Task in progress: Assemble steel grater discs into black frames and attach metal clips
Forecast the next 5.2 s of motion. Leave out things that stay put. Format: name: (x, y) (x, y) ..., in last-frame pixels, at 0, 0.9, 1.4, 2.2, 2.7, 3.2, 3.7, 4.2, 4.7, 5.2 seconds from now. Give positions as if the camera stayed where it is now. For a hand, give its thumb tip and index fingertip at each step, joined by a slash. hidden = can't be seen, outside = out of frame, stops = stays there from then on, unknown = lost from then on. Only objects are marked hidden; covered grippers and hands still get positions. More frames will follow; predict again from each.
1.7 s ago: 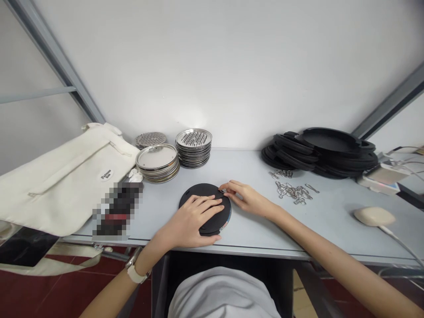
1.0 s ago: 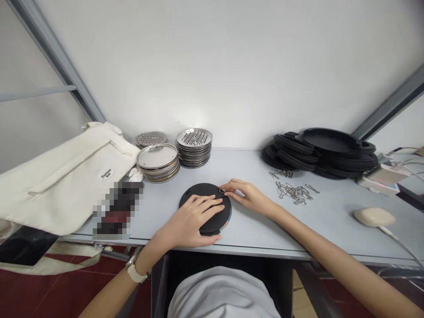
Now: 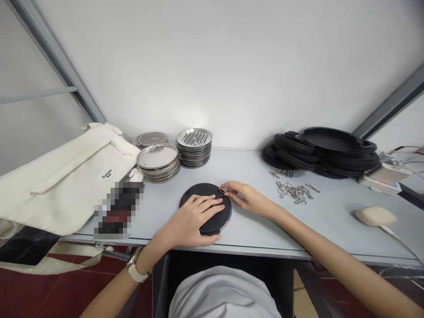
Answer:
right hand: (228, 194)/(219, 190) (228, 194)/(220, 191) (228, 194)/(219, 190) (228, 195)/(220, 190) (228, 196)/(221, 191) (227, 196)/(220, 191) (228, 195)/(224, 195) (228, 191)/(228, 194) stops

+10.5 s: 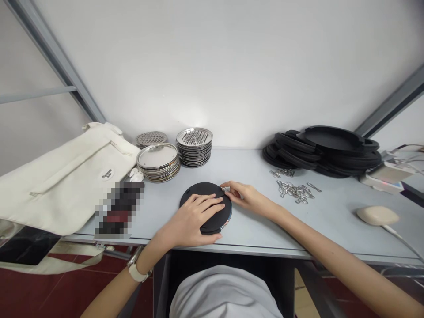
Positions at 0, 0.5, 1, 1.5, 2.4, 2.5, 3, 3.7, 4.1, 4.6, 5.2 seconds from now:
right hand: (227, 194)/(221, 188) (229, 191)/(228, 193) (228, 191)/(227, 195) (225, 189)/(222, 188) stops

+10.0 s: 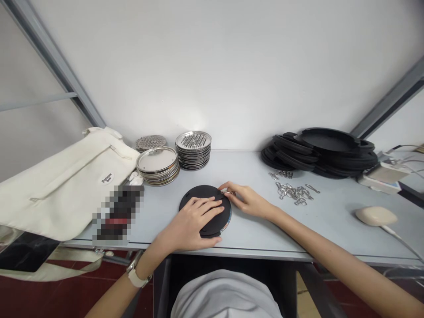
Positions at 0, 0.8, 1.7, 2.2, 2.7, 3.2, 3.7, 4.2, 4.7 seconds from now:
right hand: (227, 194)/(221, 192) (225, 194)/(229, 199) (225, 193)/(230, 202) (224, 193)/(231, 202) (226, 197)/(235, 202) (228, 200)/(236, 203) (225, 195)/(231, 203) (226, 199)/(235, 203) (227, 199)/(236, 202)

